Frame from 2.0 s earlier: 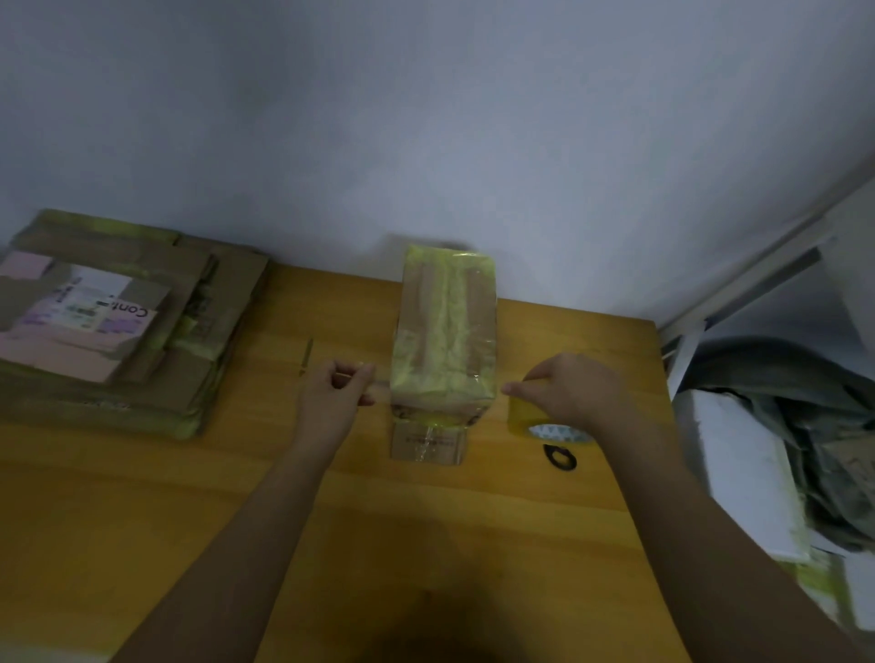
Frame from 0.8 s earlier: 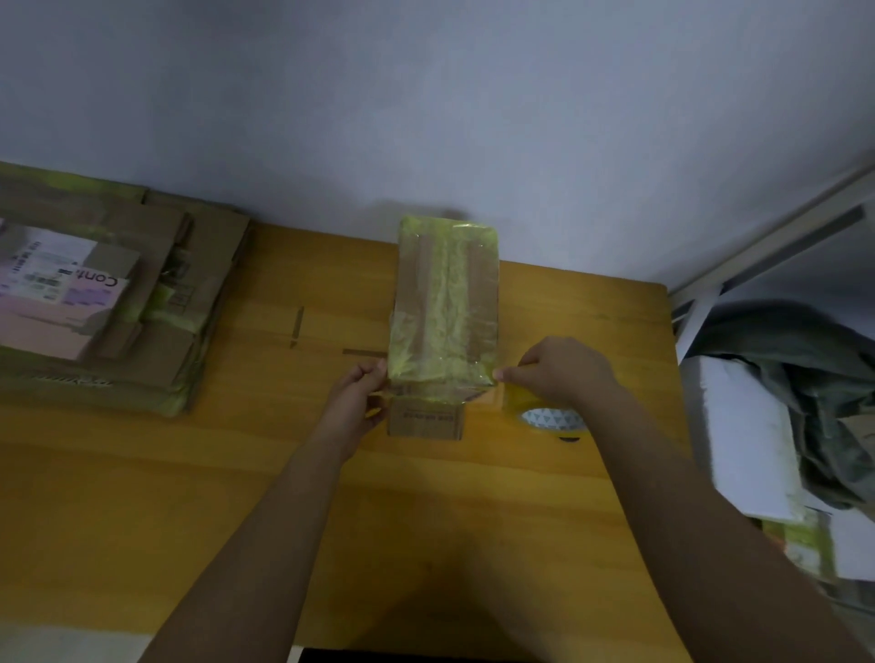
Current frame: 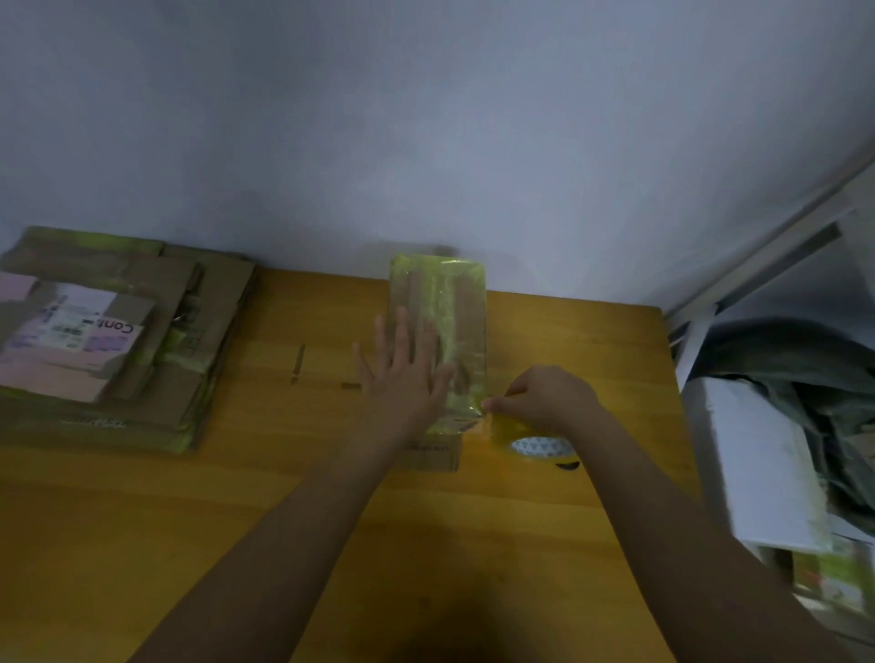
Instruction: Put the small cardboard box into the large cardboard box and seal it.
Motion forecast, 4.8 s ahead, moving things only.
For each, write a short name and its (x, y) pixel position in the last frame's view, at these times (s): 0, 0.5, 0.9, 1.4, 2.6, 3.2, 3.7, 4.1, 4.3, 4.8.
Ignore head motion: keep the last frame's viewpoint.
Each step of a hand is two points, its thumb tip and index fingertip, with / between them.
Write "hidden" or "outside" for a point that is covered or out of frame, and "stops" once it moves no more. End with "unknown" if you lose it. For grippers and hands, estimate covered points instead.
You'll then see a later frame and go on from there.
yellow tape roll: (533, 433) (524, 430) (571, 452) (560, 489) (560, 464) (567, 464) stops
black-handled scissors: (566, 463) (566, 463) (566, 463) (566, 463) (561, 415) (569, 397) (546, 404) (552, 403) (551, 399) (546, 399)
left hand: (454, 359)/(426, 313) (498, 368)/(471, 322) (494, 376)/(472, 323) (502, 387)/(477, 328) (566, 463)/(508, 441) (571, 465)/(520, 438) (568, 463)/(522, 432) (568, 465)/(537, 430) (573, 467)/(535, 429) (567, 471)/(534, 430)
right hand: (479, 396)/(507, 410) (484, 395)/(498, 397) (521, 415)/(550, 425) (522, 441)/(534, 434) (573, 422)/(576, 409) (586, 418)/(573, 381) (560, 424)/(555, 391) (564, 422)/(569, 384) (566, 418)/(563, 379) (572, 401)/(554, 386)

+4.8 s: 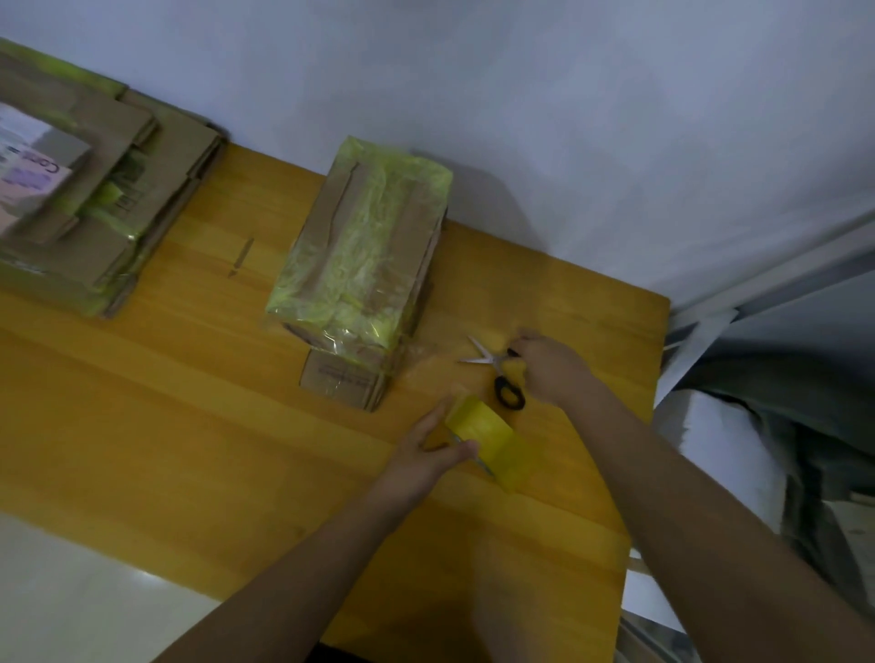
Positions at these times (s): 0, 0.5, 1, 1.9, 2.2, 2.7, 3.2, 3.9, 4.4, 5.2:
brown cardboard box with yellow tape: (361, 264) (361, 264) (361, 264) (357, 264) (360, 269) (359, 272) (354, 273) (261, 308) (271, 261) (340, 290)
yellow tape roll: (489, 440) (489, 456) (507, 481) (466, 468) stops
left hand: (474, 444)/(457, 391) (440, 424)/(439, 435) (404, 471)/(406, 460) (364, 277)/(379, 263) (368, 300)/(399, 266) (366, 299)/(397, 266) (355, 273)/(390, 248) (117, 104)/(226, 143) (165, 79)/(224, 87) (304, 171)/(323, 159)
right hand: (522, 373)/(510, 353) (453, 449)/(466, 421) (429, 453)/(443, 421) (415, 354)/(423, 347) (440, 360)/(467, 355) (430, 362)/(445, 347) (402, 355)/(422, 335) (371, 217)/(345, 197) (348, 137)/(349, 124) (390, 198)/(386, 173)

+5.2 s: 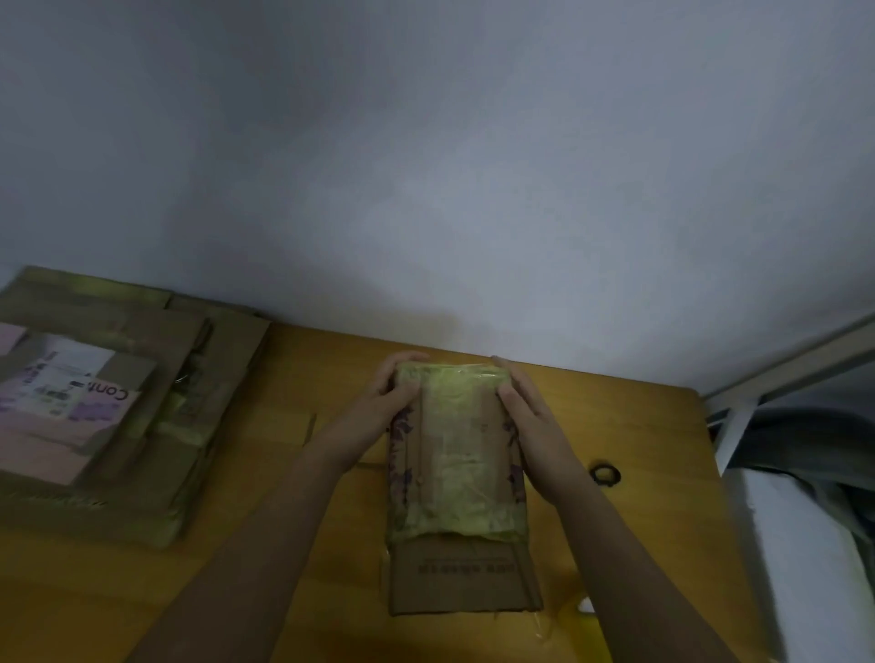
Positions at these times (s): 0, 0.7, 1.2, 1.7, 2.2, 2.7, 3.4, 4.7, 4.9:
brown cardboard box with yellow tape: (458, 472) (452, 481) (451, 471) (449, 454) (444, 430) (480, 362) (521, 375) (658, 372) (658, 372)
left hand: (420, 375)/(432, 360) (424, 380)/(433, 353) (426, 385)/(417, 366) (442, 418)/(435, 411) (390, 368)/(373, 339) (483, 389)/(469, 348) (472, 338)/(484, 344) (266, 443)/(267, 427) (14, 458)/(18, 439)
right hand: (499, 384)/(487, 360) (508, 383)/(486, 369) (434, 435)/(442, 367) (484, 406)/(476, 365) (459, 390)/(470, 343) (632, 356)/(594, 374) (640, 391)/(639, 396) (369, 420)/(363, 389) (149, 467)/(147, 437)

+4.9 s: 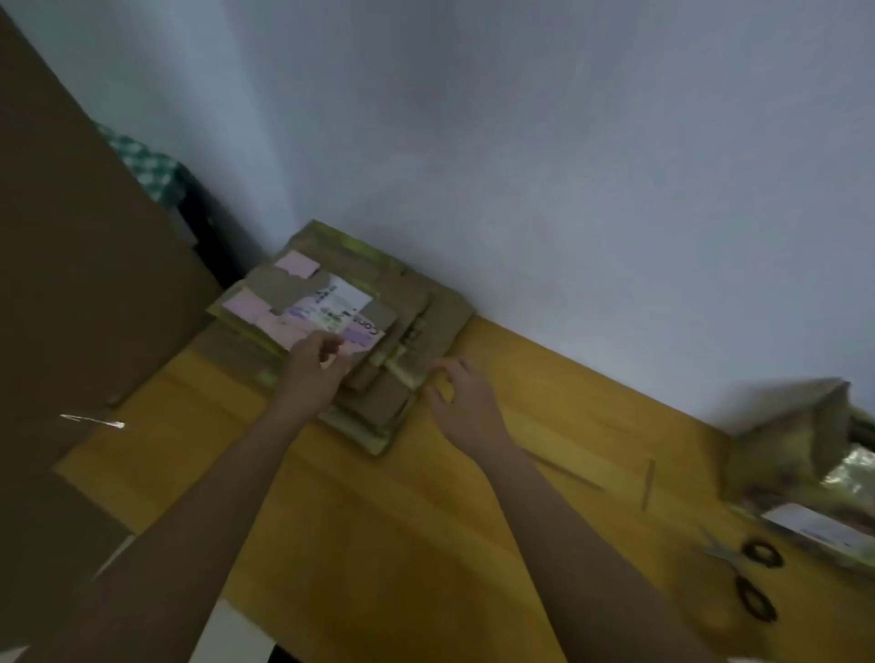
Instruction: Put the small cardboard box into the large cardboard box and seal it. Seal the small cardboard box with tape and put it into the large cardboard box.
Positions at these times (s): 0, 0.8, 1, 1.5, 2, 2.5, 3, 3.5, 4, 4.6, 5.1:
small pink cardboard box: (304, 312) (334, 324) (317, 281) (262, 344) (254, 413) (258, 416) (258, 418) (263, 432) (402, 533) outside (612, 532)
left hand: (348, 351)/(345, 339) (267, 300)/(257, 281) (223, 236)/(243, 248) (196, 250)/(208, 241) (158, 398)/(187, 351) (193, 389)/(205, 355) (199, 405)/(194, 370) (208, 446)/(235, 378) (349, 539)/(402, 452) outside/(587, 599) (578, 591)/(557, 503)
right hand: (428, 387)/(426, 366) (311, 359)/(363, 327) (312, 318)/(344, 305) (253, 315)/(247, 334) (270, 411)/(300, 385) (249, 433)/(271, 417) (272, 436)/(307, 383) (248, 466)/(286, 435) (424, 560)/(493, 539) outside outside

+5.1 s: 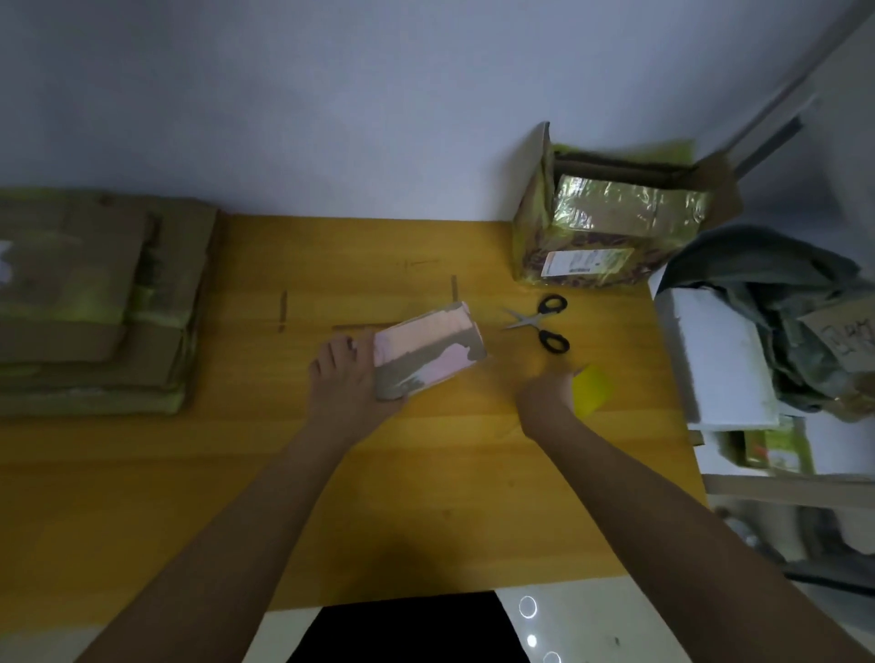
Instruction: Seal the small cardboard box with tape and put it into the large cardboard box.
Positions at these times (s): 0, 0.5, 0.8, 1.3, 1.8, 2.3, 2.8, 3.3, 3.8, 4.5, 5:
yellow tape roll: (580, 392) (568, 415) (632, 381) (592, 341) (593, 325) (576, 314) (574, 297) (579, 271) (575, 270) (605, 304) (619, 286)
small pink cardboard box: (421, 353) (467, 336) (528, 360) (552, 371) (560, 368) stops
left hand: (404, 415)/(361, 356) (449, 406)/(413, 343) (508, 407)/(478, 333) (555, 383)/(506, 289) (512, 267)/(512, 277) (540, 309)/(548, 309) (528, 287)/(532, 295) (540, 252)/(547, 251) (524, 258)/(540, 265) (602, 203)/(592, 216) (544, 237)/(535, 255)
right hand: (541, 410)/(537, 418) (544, 404)/(560, 405) (629, 365)/(626, 348) (610, 329)/(599, 310) (622, 310)/(606, 291) (603, 300)/(598, 281) (614, 274)/(606, 254) (624, 254)/(621, 227) (610, 261)/(604, 238) (654, 252)/(632, 240) (609, 258)/(608, 234)

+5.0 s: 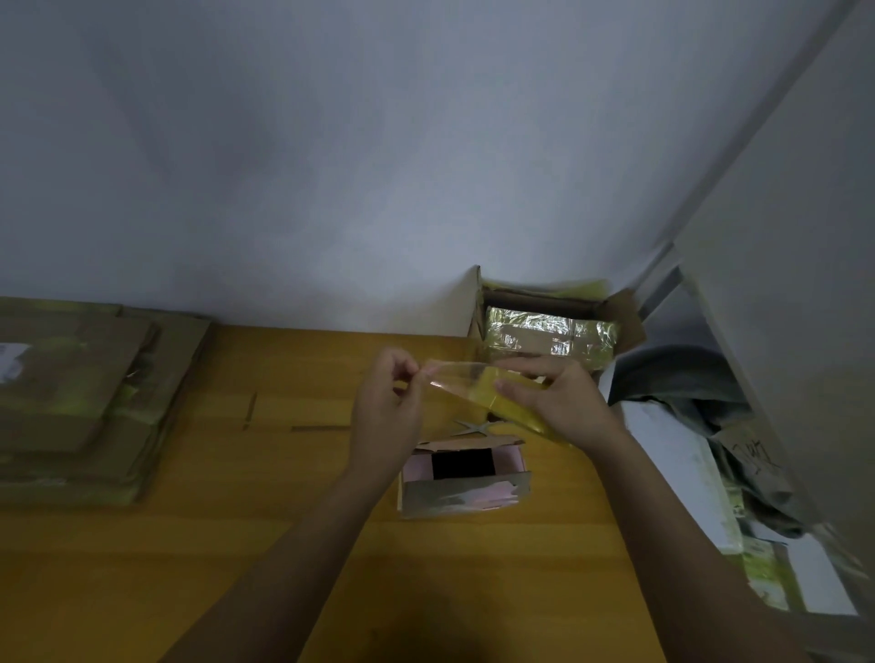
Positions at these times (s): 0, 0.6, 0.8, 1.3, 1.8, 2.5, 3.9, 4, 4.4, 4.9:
yellow tape roll: (522, 402) (522, 407) (497, 428) (473, 448) (468, 452) (468, 454) (460, 456) (454, 455) (442, 458) (441, 458)
small pink cardboard box: (463, 476) (461, 476) (461, 474) (455, 472) (443, 471) stops
left hand: (431, 363)/(420, 378) (446, 488)/(420, 417) (436, 492)/(430, 453) (430, 490)/(424, 456) (414, 487)/(409, 456) (402, 460)/(406, 456) (387, 468)/(392, 472) (382, 474)/(384, 480) (380, 481)/(381, 486) (399, 477)/(400, 478)
right hand: (493, 380)/(490, 361) (487, 398)/(482, 392) (470, 412)/(466, 407) (443, 442)/(441, 439) (438, 443)/(438, 440) (435, 444)/(435, 442) (428, 448)/(452, 433) (431, 445)/(449, 440) (422, 445)/(443, 443) (419, 448)/(441, 441)

